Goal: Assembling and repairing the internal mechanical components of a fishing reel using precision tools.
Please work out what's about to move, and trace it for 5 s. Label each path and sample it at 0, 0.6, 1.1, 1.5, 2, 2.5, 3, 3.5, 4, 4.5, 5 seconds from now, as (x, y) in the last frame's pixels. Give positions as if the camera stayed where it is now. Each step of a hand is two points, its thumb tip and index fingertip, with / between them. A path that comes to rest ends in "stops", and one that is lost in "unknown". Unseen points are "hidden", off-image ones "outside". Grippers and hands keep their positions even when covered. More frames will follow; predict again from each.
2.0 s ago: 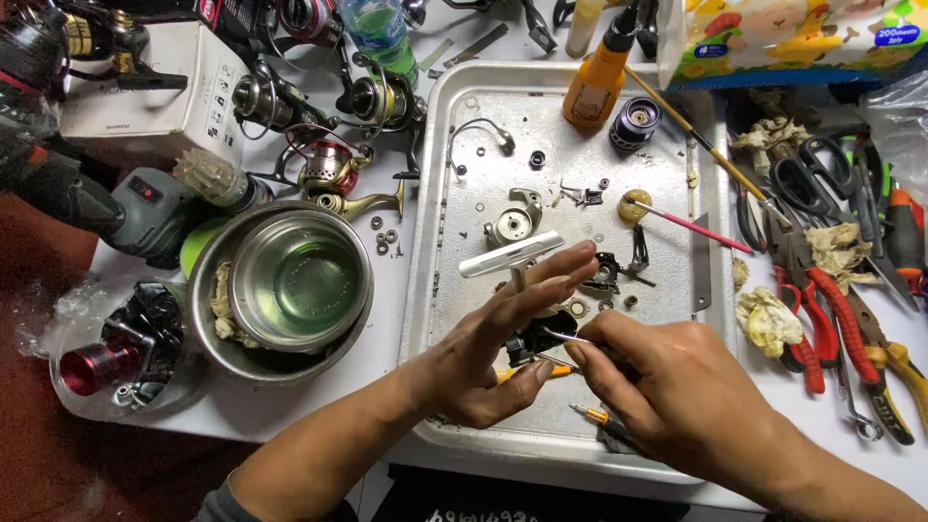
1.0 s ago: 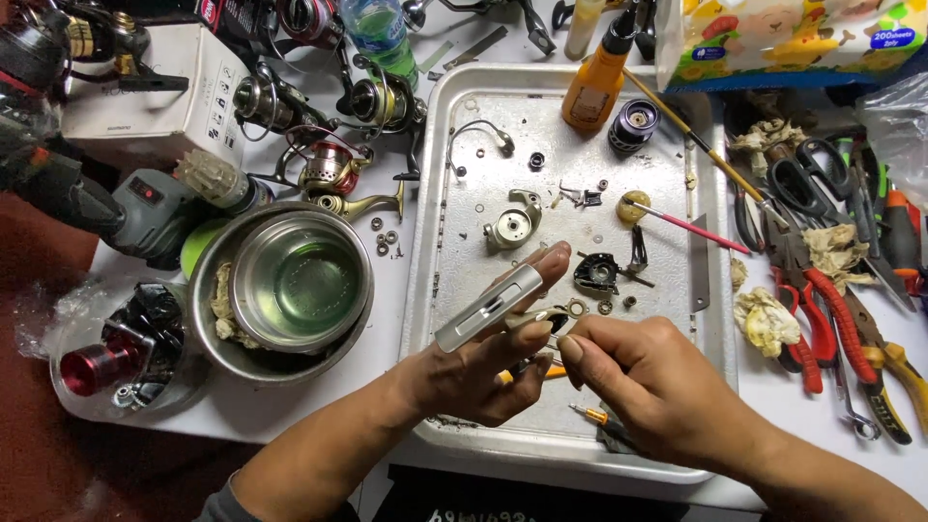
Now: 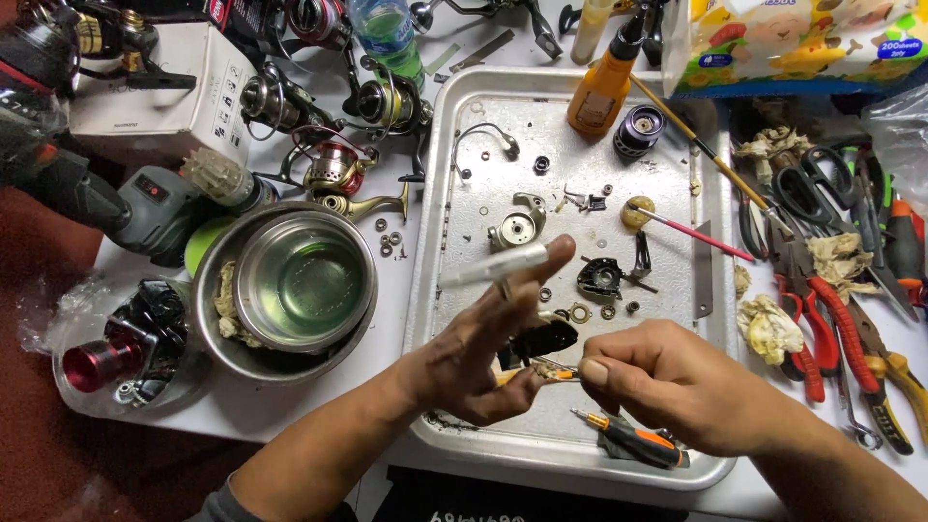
black reel body with silver foot: (534, 332) (522, 323) (531, 315) (541, 322) (571, 310) (539, 301) (515, 307) (513, 309) (509, 304) (516, 308) (521, 307)
metal tweezers: (571, 371) (606, 359) (574, 348) (558, 347) (575, 338) (593, 328) (582, 328) (586, 334) (608, 329) (594, 327) (586, 330)
small dirty tissue wad: (547, 370) (574, 356) (545, 336) (552, 329) (561, 320) (571, 311) (556, 321) (558, 324) (555, 315) (560, 322) (560, 323)
left hand: (548, 373)/(532, 295) (506, 368)/(538, 234) (535, 359)/(545, 247) (543, 355)/(593, 277) (540, 375)/(618, 294) (553, 341)/(566, 272) (558, 341)/(545, 297) (555, 336)/(555, 311) (549, 326)/(550, 306) (554, 334)/(563, 316) (548, 324)/(562, 316)
right hand: (585, 366)/(629, 405) (621, 358)/(657, 407) (588, 369)/(611, 379) (573, 358)/(603, 376) (594, 361)/(595, 377) (599, 338)/(635, 362) (588, 341)/(615, 353) (594, 354)/(609, 349) (611, 352)/(619, 317) (606, 347)/(608, 316) (592, 347)/(602, 318)

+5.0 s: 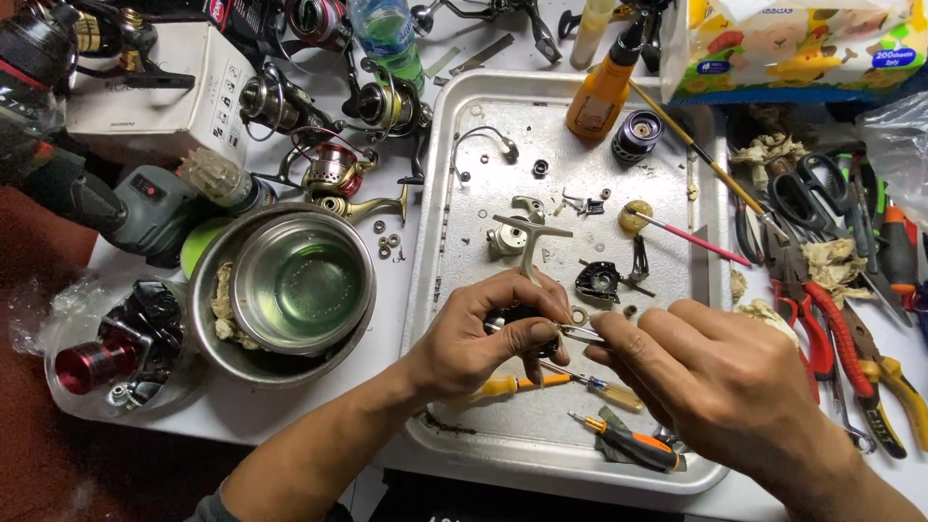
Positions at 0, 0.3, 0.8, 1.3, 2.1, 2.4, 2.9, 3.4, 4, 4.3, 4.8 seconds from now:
black reel body with silver foot: (522, 312) (527, 311) (550, 327) (549, 324) (540, 318) (543, 329) (540, 329) (541, 329) (542, 326) (529, 323) (536, 327)
metal tweezers: (587, 335) (590, 338) (561, 350) (559, 341) hidden hidden hidden (552, 358) (547, 348) (565, 334) (552, 346)
small dirty tissue wad: (561, 328) (559, 328) hidden hidden hidden hidden hidden hidden hidden (543, 322) (539, 329)
left hand: (549, 329)/(563, 321) (542, 331)/(570, 309) (542, 328)/(590, 278) (541, 320)/(572, 264) (547, 308)/(571, 250) (551, 312)/(574, 256) (556, 328)/(585, 275) (533, 318)/(581, 269) (532, 326)/(575, 258) (500, 297)/(558, 237) (511, 312)/(569, 249)
right hand: (593, 352)/(602, 323) (593, 352)/(611, 339) (564, 366)/(591, 362) (566, 357)/(577, 352) (572, 343)/(567, 334) (585, 362)/(564, 338) (561, 367)/(572, 364) (563, 375)/(574, 360) (542, 364)/(574, 371) (567, 352)/(594, 354) (546, 363)/(575, 359)

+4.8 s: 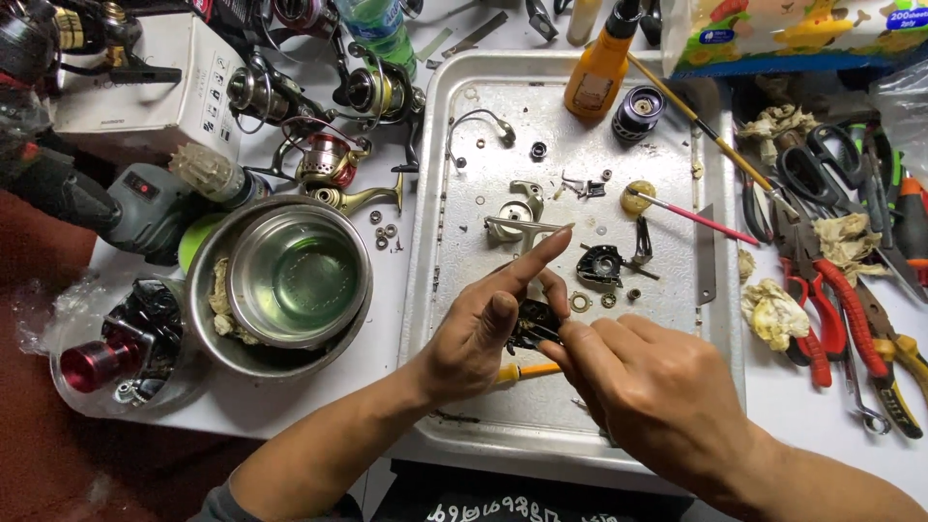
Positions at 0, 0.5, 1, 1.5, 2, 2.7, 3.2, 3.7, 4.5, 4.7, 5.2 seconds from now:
black reel body with silver foot: (532, 316) (533, 318) (530, 322) (536, 294) (531, 299) (532, 306) (533, 305) (534, 306) (531, 302) (526, 295) (530, 307)
metal tweezers: (550, 335) (547, 344) (553, 343) (577, 310) (596, 300) (622, 338) (614, 329) (611, 331) (587, 305) (632, 313) (581, 353)
small dirty tissue wad: (536, 318) (532, 325) (528, 332) (545, 304) (570, 297) (583, 332) (583, 320) (578, 324) (559, 296) (598, 300) (556, 342)
left hand: (503, 302)/(566, 234) (497, 302)/(564, 234) (476, 292)/(565, 232) (512, 340)/(530, 207) (556, 352)/(533, 225) (569, 351)/(560, 302) (569, 345)/(551, 285) (567, 347)/(550, 282) (571, 332)/(548, 280) (552, 337)/(544, 275) (561, 345)/(559, 302)
right hand: (544, 352)/(575, 347) (546, 361)/(572, 351) (561, 361)/(595, 363) (581, 335)/(586, 314) (615, 303)/(611, 335) (632, 359)/(631, 342) (623, 350)/(639, 342) (625, 356)/(629, 343) (592, 328)/(604, 322) (648, 337)/(645, 332) (586, 378)/(600, 352)

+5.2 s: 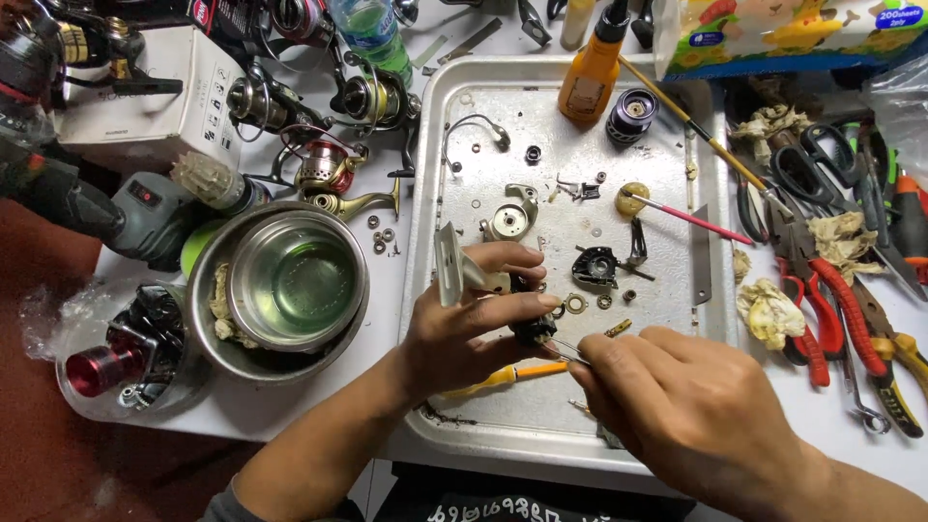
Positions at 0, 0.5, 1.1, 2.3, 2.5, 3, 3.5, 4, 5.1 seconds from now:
black reel body with silver foot: (519, 307) (520, 307) (496, 292) (519, 305) (516, 303) (494, 308) (522, 301) (513, 287) (509, 301)
metal tweezers: (570, 352) (562, 339) (575, 338) (558, 307) (561, 307) (548, 299) (581, 293) (617, 286) (565, 312)
small dirty tissue wad: (545, 342) (544, 337) (543, 332) hidden hidden hidden hidden (591, 271) (546, 308)
left hand: (550, 345)/(547, 303) (552, 325)/(554, 300) (543, 304)/(528, 276) (538, 303)/(545, 281) (538, 301)/(547, 284) (515, 299)/(532, 276) (543, 297)/(542, 273) (548, 318)/(530, 247) (539, 342)/(529, 250)
right hand: (575, 377)/(589, 352) (576, 365)/(579, 343) (597, 347)/(602, 380) (558, 323)/(590, 341) (570, 330)/(586, 337) (557, 308)/(559, 344) (566, 313)/(587, 319) (636, 311)/(632, 297) (579, 320)/(584, 341)

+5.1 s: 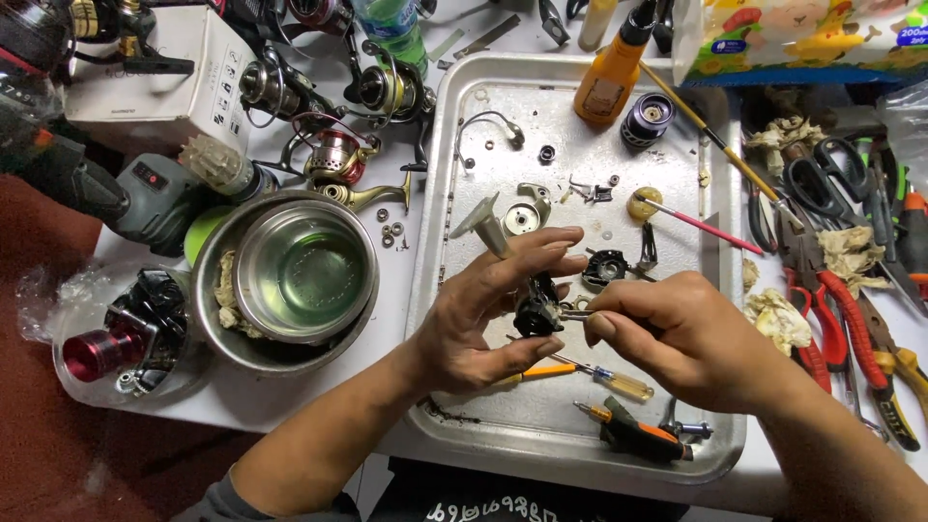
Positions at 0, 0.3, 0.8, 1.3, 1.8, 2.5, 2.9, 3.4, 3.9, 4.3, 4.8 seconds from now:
black reel body with silver foot: (532, 302) (534, 283) (546, 298) (515, 290) (499, 295) (497, 300) (522, 319) (524, 335) (539, 313) (544, 319) (545, 326)
metal tweezers: (581, 315) (590, 296) (570, 310) (570, 303) (571, 307) (610, 310) (599, 350) (587, 369) (599, 333) (581, 337) (575, 330)
small dirty tissue wad: (563, 310) (563, 286) (556, 288) (548, 289) (545, 297) (553, 308) (570, 354) (570, 369) (564, 329) (539, 331) (538, 322)
left hand: (559, 344)/(557, 252) (518, 321)/(550, 218) (515, 328)/(574, 227) (552, 323)/(544, 286) (547, 312)/(544, 285) (546, 318)/(552, 295) (561, 357)/(566, 352) (559, 375)/(560, 371) (525, 348)/(587, 251) (525, 353)/(586, 243) (529, 356)/(593, 247)
right hand: (596, 323)/(599, 345) (604, 313)/(595, 303) (577, 330)/(586, 293) (580, 323)/(583, 292) (587, 329)/(585, 305) (618, 324)/(615, 293) (630, 354)/(605, 326) (615, 374)/(592, 354) (623, 342)/(602, 316) (584, 354)/(577, 321) (588, 345)/(580, 321)

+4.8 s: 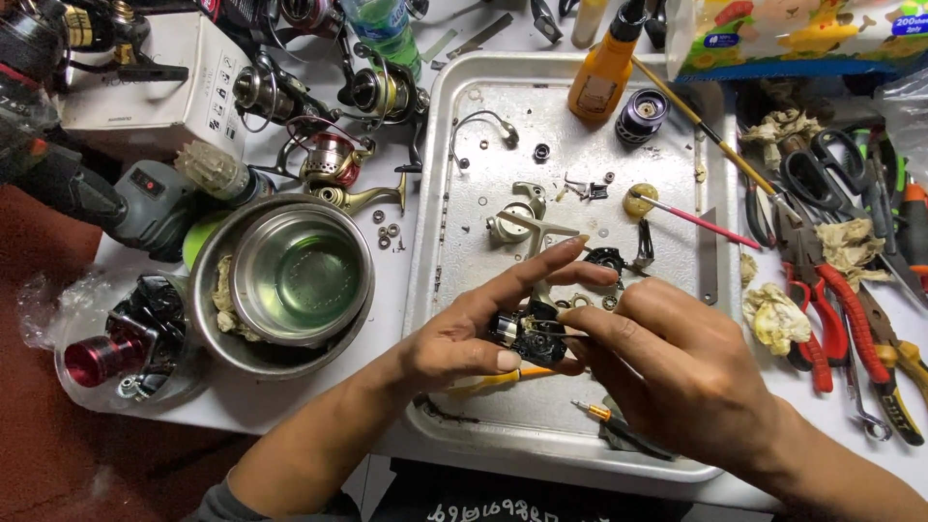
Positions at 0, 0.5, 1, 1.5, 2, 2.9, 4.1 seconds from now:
black reel body with silver foot: (534, 326) (538, 328) (542, 337) (542, 341) (541, 342) (546, 342) (534, 319)
small dirty tissue wad: (528, 322) (531, 337) hidden hidden hidden (547, 323) (542, 330)
left hand: (517, 357)/(582, 245) (513, 362)/(584, 247) (524, 378)/(593, 260) (527, 377)/(597, 264) (526, 373)/(594, 255) (531, 374)/(584, 243) (532, 354)/(529, 257)
right hand: (578, 344)/(570, 320) (584, 354)/(574, 332) (575, 347)/(571, 320) (574, 356)/(566, 324) (565, 360)/(564, 322) (585, 346)/(588, 328) (575, 346)/(570, 324)

